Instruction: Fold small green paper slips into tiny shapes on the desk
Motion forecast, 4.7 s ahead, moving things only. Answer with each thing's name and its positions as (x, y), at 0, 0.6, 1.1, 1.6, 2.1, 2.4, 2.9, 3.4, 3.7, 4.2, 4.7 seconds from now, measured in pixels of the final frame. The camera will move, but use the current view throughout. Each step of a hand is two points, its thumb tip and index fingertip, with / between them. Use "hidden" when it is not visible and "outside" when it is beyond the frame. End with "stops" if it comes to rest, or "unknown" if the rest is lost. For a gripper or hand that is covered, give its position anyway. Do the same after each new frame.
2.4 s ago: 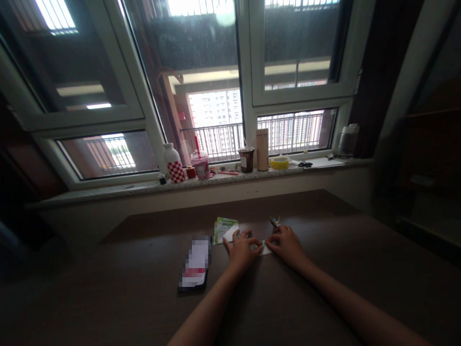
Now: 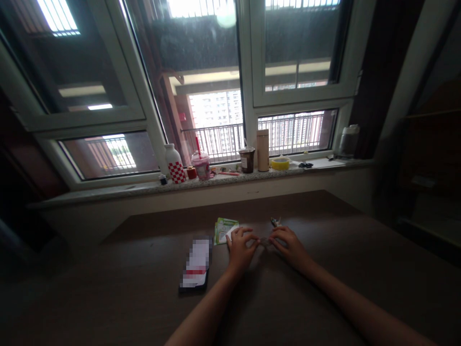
left hand: (258, 241)/(259, 241) (260, 243)/(260, 244) (262, 246)/(261, 239) (263, 248)/(263, 244) (266, 251)/(262, 245) (265, 251)/(262, 247) (267, 254)/(262, 247) (268, 254)/(263, 248) (267, 254)/(263, 248) (269, 255)/(262, 247) (268, 250)/(262, 247)
right hand: (271, 238)/(269, 241) (269, 241)/(270, 244) (272, 240)/(272, 243) (271, 245)/(267, 242) (274, 248)/(265, 243) (275, 248)/(265, 244) (271, 244)/(269, 244) (270, 241)/(268, 241) stops

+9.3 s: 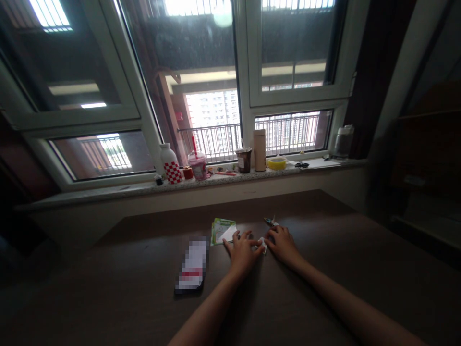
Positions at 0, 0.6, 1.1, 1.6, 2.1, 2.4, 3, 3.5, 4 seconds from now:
right hand: (265, 239)/(265, 239) (266, 239)/(266, 239) (271, 241)/(267, 241) (266, 242)/(268, 245) (267, 244)/(268, 244) (266, 247)/(268, 243) (265, 250)/(268, 244) (266, 248)/(268, 244) (268, 245)/(267, 241)

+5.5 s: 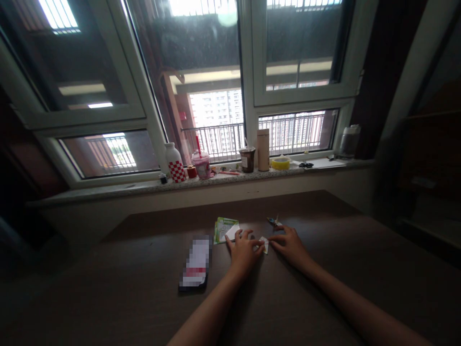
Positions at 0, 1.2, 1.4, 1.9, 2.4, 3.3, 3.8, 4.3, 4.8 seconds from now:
right hand: (271, 241)/(268, 240) (267, 253)/(268, 242) (269, 249)/(267, 242) (270, 246)/(268, 247) (270, 242)/(268, 241) (268, 246)/(269, 243) stops

